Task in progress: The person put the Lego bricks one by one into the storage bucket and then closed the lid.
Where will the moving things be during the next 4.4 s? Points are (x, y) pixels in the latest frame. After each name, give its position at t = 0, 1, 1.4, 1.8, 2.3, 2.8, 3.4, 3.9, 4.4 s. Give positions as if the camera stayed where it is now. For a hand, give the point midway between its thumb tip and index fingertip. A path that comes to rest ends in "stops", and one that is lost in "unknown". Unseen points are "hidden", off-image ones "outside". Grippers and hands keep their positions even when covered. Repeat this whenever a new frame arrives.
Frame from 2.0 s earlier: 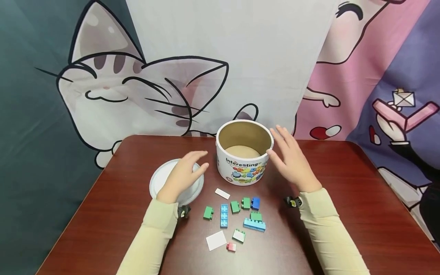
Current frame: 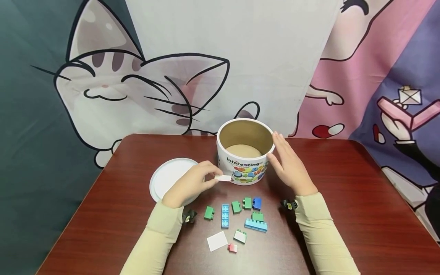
narrow white flat tile: (223, 178) (240, 138) (238, 154) stops
small green brick: (209, 213) (209, 213) (209, 213) (209, 213) (209, 213) (210, 212) (213, 203) (220, 169) (231, 143)
left hand: (219, 180) (235, 139) (235, 134) (228, 158) (215, 196) (209, 215) (212, 205) (219, 171) (229, 144)

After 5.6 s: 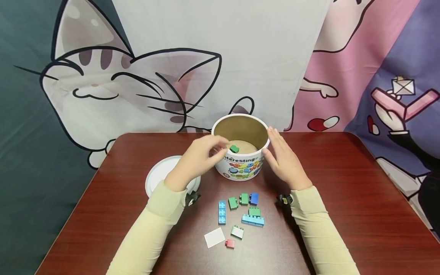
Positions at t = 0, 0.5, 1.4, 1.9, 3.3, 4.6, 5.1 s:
long light blue brick: (221, 212) (221, 212) (223, 212) (222, 207) (228, 138) (230, 143) (230, 143)
left hand: (227, 148) (218, 192) (219, 212) (218, 207) (224, 139) (226, 143) (222, 189)

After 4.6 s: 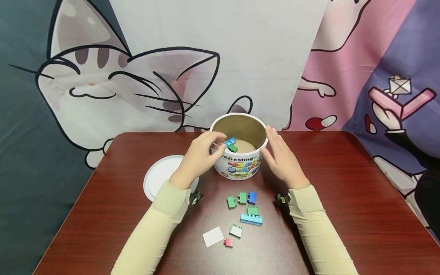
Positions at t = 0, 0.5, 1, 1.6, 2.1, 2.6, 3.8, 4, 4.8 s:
wide white flat tile: (213, 237) (213, 237) (213, 237) (213, 237) (213, 237) (214, 234) (218, 177) (221, 166) (235, 136)
left hand: (224, 143) (221, 189) (213, 222) (211, 238) (211, 238) (212, 236) (216, 180) (220, 169) (235, 136)

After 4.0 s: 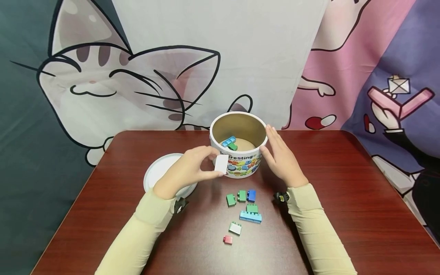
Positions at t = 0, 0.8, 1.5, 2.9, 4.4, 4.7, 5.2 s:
wide white flat tile: (221, 164) (235, 135) hidden hidden hidden hidden hidden
small green brick: (231, 200) (231, 200) (231, 200) (231, 200) (231, 182) (233, 170) (235, 142)
left hand: (220, 167) (235, 135) (231, 137) (230, 199) (231, 184) (232, 171) (234, 143)

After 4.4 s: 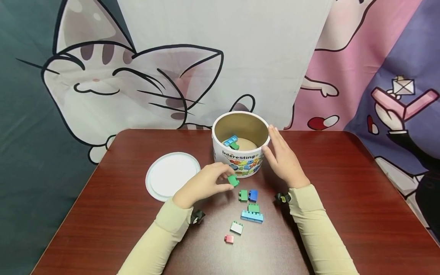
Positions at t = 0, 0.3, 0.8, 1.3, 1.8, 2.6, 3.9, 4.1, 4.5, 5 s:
small green brick: (233, 181) (235, 170) (237, 141) (241, 134) (239, 141) stops
small red brick: (229, 239) (229, 239) (229, 239) (229, 239) (229, 239) (229, 239) (229, 238) (230, 238) (230, 237) (229, 229)
left hand: (233, 183) (235, 170) (237, 143) (240, 134) (236, 133) (232, 184) (222, 241) (222, 240) (222, 236) (223, 226)

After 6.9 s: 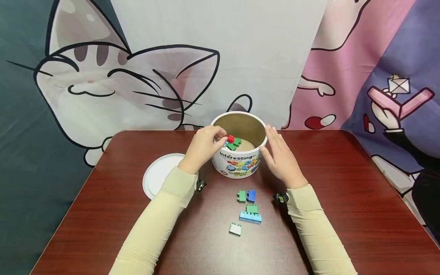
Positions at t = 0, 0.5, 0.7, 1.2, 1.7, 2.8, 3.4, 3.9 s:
glossy green brick: (235, 229) (235, 229) (235, 229) (235, 229) (235, 229) (235, 227) (232, 209) (231, 176)
left hand: (225, 137) (226, 143) (228, 148) (238, 193) (237, 225) (237, 231) (235, 211) (233, 177)

